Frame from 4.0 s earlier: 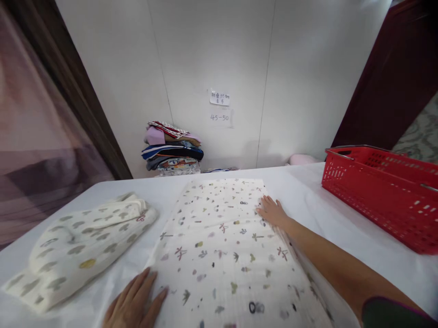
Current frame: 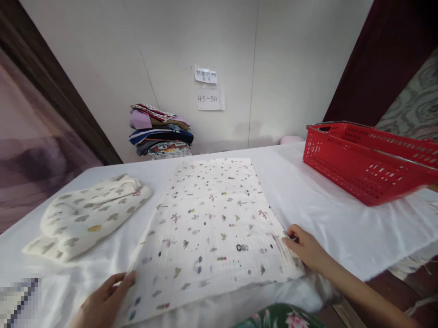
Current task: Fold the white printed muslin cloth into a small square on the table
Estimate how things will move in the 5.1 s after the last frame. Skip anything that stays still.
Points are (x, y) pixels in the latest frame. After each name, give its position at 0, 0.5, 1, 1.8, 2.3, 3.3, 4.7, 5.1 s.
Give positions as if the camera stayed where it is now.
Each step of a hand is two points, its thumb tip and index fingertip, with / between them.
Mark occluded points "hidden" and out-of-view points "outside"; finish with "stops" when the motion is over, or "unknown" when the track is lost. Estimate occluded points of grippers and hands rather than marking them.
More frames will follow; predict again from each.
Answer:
left hand: (132, 272)/(129, 279) (133, 272)/(125, 290) (132, 281)/(128, 284) (133, 268)/(127, 265) (183, 216)/(174, 208) (174, 218)/(166, 209) (104, 298)/(135, 269) (106, 291)/(141, 267)
right hand: (284, 238)/(290, 240) (285, 241)/(286, 225) (292, 248)/(284, 225) (282, 241)/(279, 226) (234, 204)/(235, 193) (235, 179)/(239, 173) (293, 257)/(276, 243) (289, 252)/(275, 242)

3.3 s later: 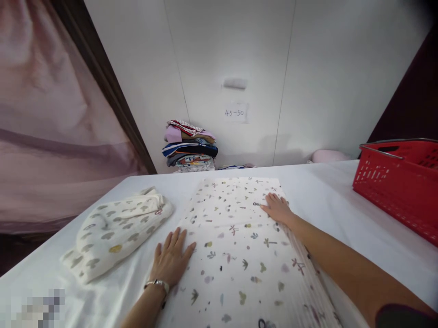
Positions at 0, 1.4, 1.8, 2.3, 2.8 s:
white printed muslin cloth: (240, 251) (238, 273) (239, 277) (237, 276) (235, 276)
left hand: (192, 246)/(185, 232) outside/(143, 315) outside/(150, 315) outside/(147, 320) outside/(148, 314)
right hand: (262, 205)/(266, 197) outside/(327, 327) outside/(326, 327) outside outside

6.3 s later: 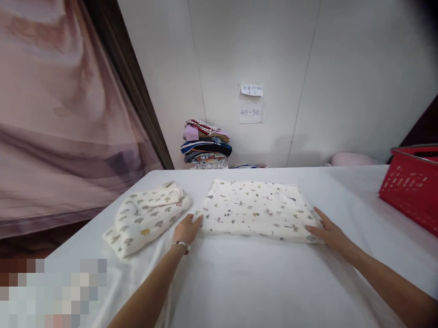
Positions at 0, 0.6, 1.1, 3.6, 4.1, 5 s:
white printed muslin cloth: (255, 210) (276, 248) (272, 247) (246, 228) (240, 228) (242, 227)
left hand: (201, 216)/(196, 220) (217, 274)/(209, 281) (214, 229)/(212, 227) (187, 224)/(181, 221) (309, 229)/(299, 233) (308, 230)/(302, 235)
right hand: (307, 223)/(315, 209) (348, 241)/(348, 229) (317, 213)/(321, 202) (319, 245)/(312, 237) (307, 233)/(309, 237) (309, 232)/(310, 234)

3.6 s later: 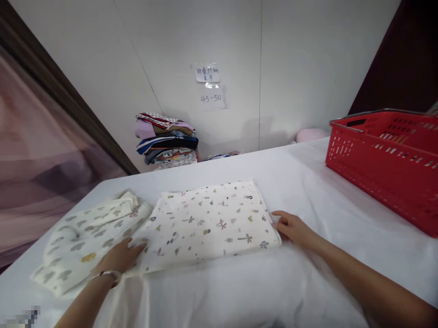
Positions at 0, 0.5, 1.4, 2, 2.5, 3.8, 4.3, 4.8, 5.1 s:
left hand: (143, 236)/(136, 235) (266, 210)/(259, 215) (265, 211)/(261, 217) (264, 208)/(262, 213) (268, 211)/(261, 214) (262, 215)/(259, 216) (262, 216)/(260, 217) (267, 216)/(263, 217) (266, 212)/(259, 220)
right hand: (274, 223)/(270, 216) (266, 214)/(268, 217) (267, 213)/(268, 214) (266, 210)/(268, 212) (269, 218)/(269, 215) (274, 235)/(273, 239) (280, 240)/(278, 243) stops

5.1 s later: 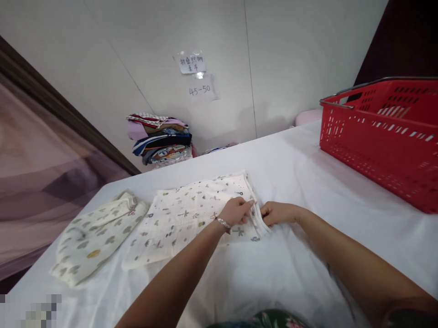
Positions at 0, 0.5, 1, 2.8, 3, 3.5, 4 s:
left hand: (253, 202)/(247, 211) (152, 234)/(143, 236) unknown
right hand: (266, 226)/(266, 229) (266, 230)/(258, 228) (270, 232)/(268, 231) (271, 234)/(276, 236) (270, 232)/(275, 234) (267, 236)/(271, 236) (265, 240)/(269, 240)

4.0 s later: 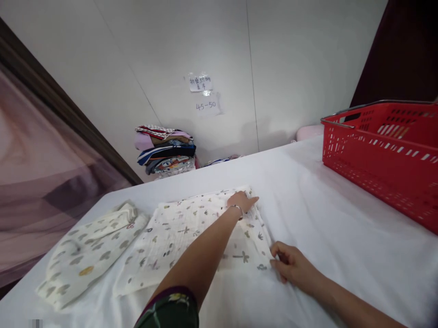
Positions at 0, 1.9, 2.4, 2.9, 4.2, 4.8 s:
white printed muslin cloth: (198, 237) (214, 232) (217, 233) (216, 206) (198, 254) (195, 254)
left hand: (257, 197)/(246, 201) (140, 253)/(133, 259) (146, 243)/(143, 251) (149, 191)/(146, 190) (148, 304)/(172, 281) (253, 285)/(249, 277)
right hand: (272, 262)/(276, 262) (258, 198)/(259, 190) (241, 198)/(246, 192) (256, 184)/(258, 176) (254, 277)/(256, 244) (265, 258)/(263, 239)

